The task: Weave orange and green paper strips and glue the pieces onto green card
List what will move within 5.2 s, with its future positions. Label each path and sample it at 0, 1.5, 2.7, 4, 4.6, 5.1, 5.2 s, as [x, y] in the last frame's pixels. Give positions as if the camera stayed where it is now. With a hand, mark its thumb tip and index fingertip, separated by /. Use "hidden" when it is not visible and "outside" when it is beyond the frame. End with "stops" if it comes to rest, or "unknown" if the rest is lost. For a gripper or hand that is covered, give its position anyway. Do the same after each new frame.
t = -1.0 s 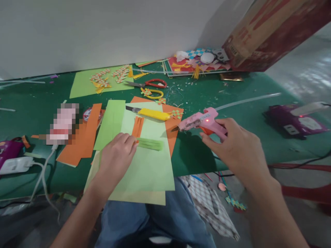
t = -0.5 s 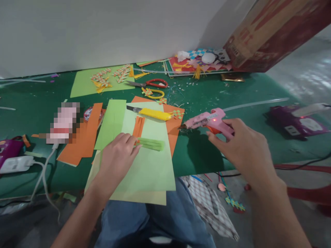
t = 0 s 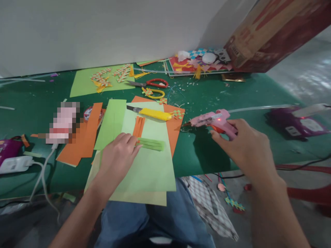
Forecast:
left hand: [137, 144]/[135, 145] [134, 142]/[134, 144] [136, 142]/[136, 142] [136, 143]/[138, 141] [133, 142]/[139, 142] [138, 137]/[135, 142] [137, 136]/[135, 142]
right hand: [214, 132]/[227, 128] [165, 138]/[162, 142] [160, 141]/[159, 146] [159, 141]/[150, 141] [159, 140]/[151, 141] [144, 133]/[139, 133] [146, 133]/[142, 130]

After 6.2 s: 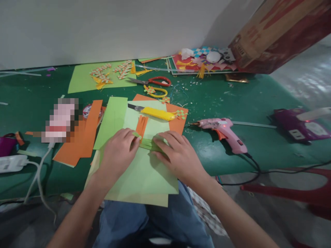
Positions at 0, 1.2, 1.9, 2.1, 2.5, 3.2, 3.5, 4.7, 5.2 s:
pink hot glue gun: [222, 127] [223, 126] [207, 124] [183, 123] [167, 123] [167, 122] [167, 122] [214, 124] [219, 124]
right hand: [154, 150]/[153, 141] [221, 133]/[219, 145] [205, 133]/[212, 129] [184, 132]/[190, 127] [171, 130]/[173, 125] [172, 130]/[172, 125] [170, 131]/[174, 125] [211, 129]/[219, 126] [214, 130]/[222, 129]

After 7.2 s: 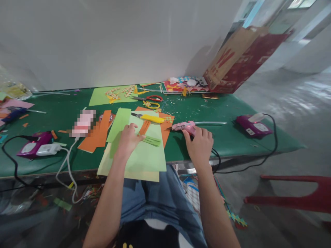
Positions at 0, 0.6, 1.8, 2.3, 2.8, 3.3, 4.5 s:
pink hot glue gun: [188, 127] [189, 127] [187, 128] [187, 128] [186, 128] [188, 128] [164, 127]
left hand: [142, 135]/[138, 129] [141, 134]/[142, 128] [145, 139]/[148, 137] [147, 137]/[146, 136] [144, 135]/[142, 136] stops
right hand: [185, 130]/[192, 128] [185, 130]/[193, 128] [161, 140]/[160, 138] [153, 133]/[153, 135] [182, 129]/[186, 126] [185, 132]/[191, 131] [167, 133]/[169, 131]

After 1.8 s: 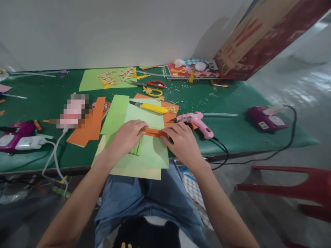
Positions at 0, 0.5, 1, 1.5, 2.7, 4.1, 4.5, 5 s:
pink hot glue gun: [195, 120] [195, 120] [194, 120] [194, 120] [167, 119] [183, 118] [191, 119] [195, 120]
left hand: [144, 132]/[148, 129] [147, 130]/[146, 129] [143, 127]/[140, 129] [139, 126]/[140, 128] [140, 127]/[140, 129] [140, 129]/[142, 129] [144, 130]/[142, 128] [149, 131]/[144, 127]
right hand: [163, 134]/[162, 131] [155, 126]/[154, 128] [188, 122]/[192, 118] [190, 124]/[196, 124] [169, 126]/[172, 123] [180, 127]/[188, 122] [187, 128]/[195, 122] [190, 128]/[198, 123]

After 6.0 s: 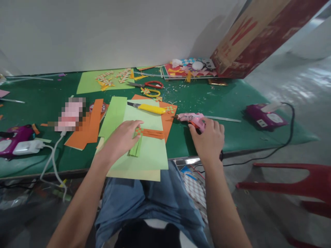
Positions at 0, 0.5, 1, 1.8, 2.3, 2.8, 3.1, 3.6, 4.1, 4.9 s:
woven orange and green paper strips: [143, 136] [143, 135] [143, 110] [144, 136] [144, 133] [146, 132] [144, 132] [143, 131] stops
left hand: [139, 134]/[144, 123] [137, 133]/[144, 122] [133, 121]/[139, 123] [139, 144]/[141, 139] [133, 139]/[141, 136] [133, 136]/[140, 135] [135, 136]/[139, 135] [135, 135]/[139, 133] [137, 135]/[138, 134] [141, 134]/[140, 137]
right hand: [192, 124]/[199, 120] [191, 125]/[199, 120] [191, 125]/[198, 120] [191, 125]/[199, 120] [190, 126]/[199, 120] [169, 138]/[168, 132] [163, 135]/[159, 133] [180, 131]/[178, 133] [159, 135]/[155, 136] [151, 133]/[150, 135]

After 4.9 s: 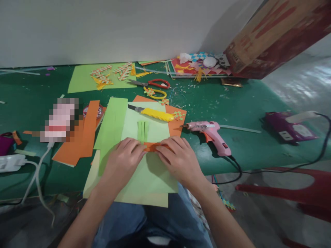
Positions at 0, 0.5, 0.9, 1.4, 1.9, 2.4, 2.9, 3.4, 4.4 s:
right hand: [158, 148]/[157, 150] [162, 145]/[157, 142] [162, 147]/[160, 143] [170, 142]/[162, 139] [178, 145]/[169, 145] [163, 145]/[160, 147] [171, 144]/[167, 143] [171, 140]/[166, 143] [163, 139]/[159, 141]

